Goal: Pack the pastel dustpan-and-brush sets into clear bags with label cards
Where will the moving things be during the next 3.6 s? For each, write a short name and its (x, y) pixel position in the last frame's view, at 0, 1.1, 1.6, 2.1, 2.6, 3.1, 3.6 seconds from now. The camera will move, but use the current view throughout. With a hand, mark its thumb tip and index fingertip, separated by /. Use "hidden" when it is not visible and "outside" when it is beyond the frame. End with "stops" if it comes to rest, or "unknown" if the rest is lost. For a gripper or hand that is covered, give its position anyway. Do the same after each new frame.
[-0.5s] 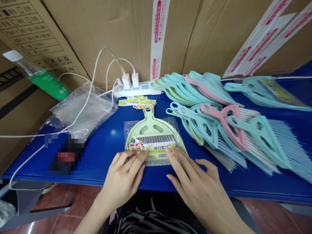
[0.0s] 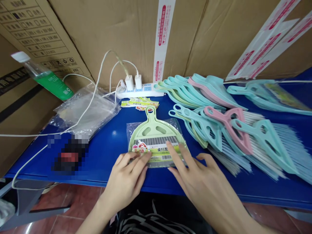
bagged green dustpan-and-brush set: (155, 141) (157, 143) (156, 144) (154, 146) (154, 145) (154, 149) (158, 155)
left hand: (145, 165)/(153, 154) (143, 168)/(154, 154) (132, 158)/(129, 140) (130, 164)/(143, 158) (129, 163)/(143, 158) (126, 165)/(136, 161) (133, 166)/(134, 149)
right hand: (173, 161)/(165, 142) (199, 157)/(191, 141) (192, 150)/(183, 136) (159, 169)/(152, 159) (162, 166)/(153, 158) (166, 167)/(157, 158) (190, 173)/(200, 144)

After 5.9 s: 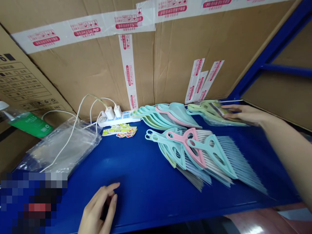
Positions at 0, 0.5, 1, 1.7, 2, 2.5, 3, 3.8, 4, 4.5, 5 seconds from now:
light blue dustpan: (178, 112) (178, 112) (178, 112) (178, 112) (178, 112) (178, 112) (178, 112) (182, 114) (183, 112) (183, 112) (146, 120)
left hand: (116, 198)/(119, 185) (116, 199)/(120, 187) (116, 199)/(121, 193) (118, 197)/(122, 201) (118, 198)/(113, 218) (114, 201)/(119, 209) (113, 203)/(122, 197) (172, 119)/(177, 118) (175, 119)/(179, 118) (173, 114)/(177, 117) (131, 143)/(131, 146)

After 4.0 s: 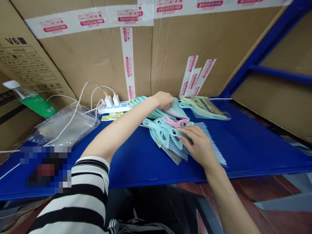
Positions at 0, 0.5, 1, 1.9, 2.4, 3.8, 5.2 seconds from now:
light blue dustpan: (175, 105) (176, 105) (140, 108) (127, 159) (127, 167) (128, 165) (127, 164)
light blue hand brush: (197, 139) (199, 138) (198, 141) (154, 143) (127, 148) (122, 159) (123, 159)
left hand: (165, 108)/(170, 108) (164, 104)/(168, 107) (124, 120)/(124, 124) (102, 175)/(112, 175) (86, 156)/(93, 149) (89, 160)/(98, 157) (96, 162)/(104, 153)
right hand: (179, 134)/(173, 131) (178, 134)/(174, 131) (178, 135)/(174, 132) (130, 155)/(128, 153) (105, 160)/(109, 156) (114, 179)/(108, 157) (113, 182)/(109, 155)

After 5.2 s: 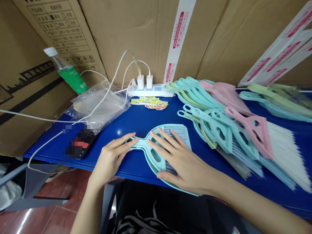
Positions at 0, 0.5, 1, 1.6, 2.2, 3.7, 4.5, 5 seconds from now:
light blue dustpan: (166, 157) (165, 157) (166, 157) (165, 156) (159, 149) (159, 147) stops
light blue hand brush: (165, 151) (164, 151) (165, 151) (164, 151) (157, 146) stops
left hand: (131, 148)/(139, 139) (130, 148)/(138, 141) (131, 147)/(137, 145) (130, 145)/(137, 144) (126, 141)/(132, 140) (150, 115)/(154, 116) stops
right hand: (152, 176)/(143, 142) (152, 175)/(145, 146) (153, 175)/(146, 148) (157, 162)/(149, 144) (178, 135)/(173, 140) (167, 139)/(167, 144) (172, 138)/(172, 146) (183, 138)/(189, 147)

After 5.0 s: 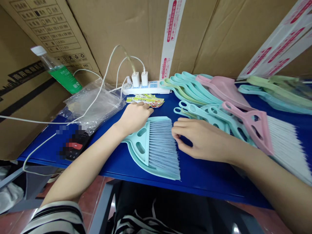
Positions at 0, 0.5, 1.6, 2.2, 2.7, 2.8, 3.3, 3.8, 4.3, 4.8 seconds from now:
left hand: (144, 113)/(147, 116) (144, 114)/(146, 116) (144, 114)/(154, 106) (143, 116)/(152, 111) (143, 115)/(151, 112) (143, 115)/(151, 113) (143, 115)/(150, 112) (145, 114)/(151, 114) (146, 115)/(157, 109) (147, 114)/(159, 108)
right hand: (178, 137)/(183, 146) (167, 136)/(168, 143) (162, 135)/(166, 142) (160, 141)/(160, 147) (158, 142)/(164, 149) (158, 143)/(163, 149) (159, 143)/(163, 152) (162, 138)/(158, 143) (164, 134)/(166, 144) (166, 136)/(170, 145)

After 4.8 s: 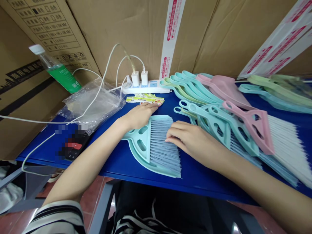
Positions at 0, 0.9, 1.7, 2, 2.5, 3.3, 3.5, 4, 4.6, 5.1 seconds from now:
yellow-green label card: hidden (149, 100) (147, 98) (143, 97) (153, 111) (161, 138) (162, 142) (162, 143) (164, 145) (166, 145)
left hand: (146, 114)/(159, 107) (146, 114)/(156, 111) (146, 108)/(150, 109) (145, 106)/(150, 102) (150, 119)/(155, 124) (157, 153)/(158, 159) (156, 156)/(157, 163) (159, 156)/(158, 150) (158, 156)/(162, 150) (159, 156)/(164, 151)
right hand: (166, 135)/(170, 145) (163, 139)/(165, 143) (165, 137)/(164, 148) (163, 138)/(163, 146) (175, 129)/(171, 138) (173, 126)/(168, 129) (167, 131)/(160, 127) (165, 138)/(160, 133) (166, 139)/(160, 131) (168, 139)/(161, 131)

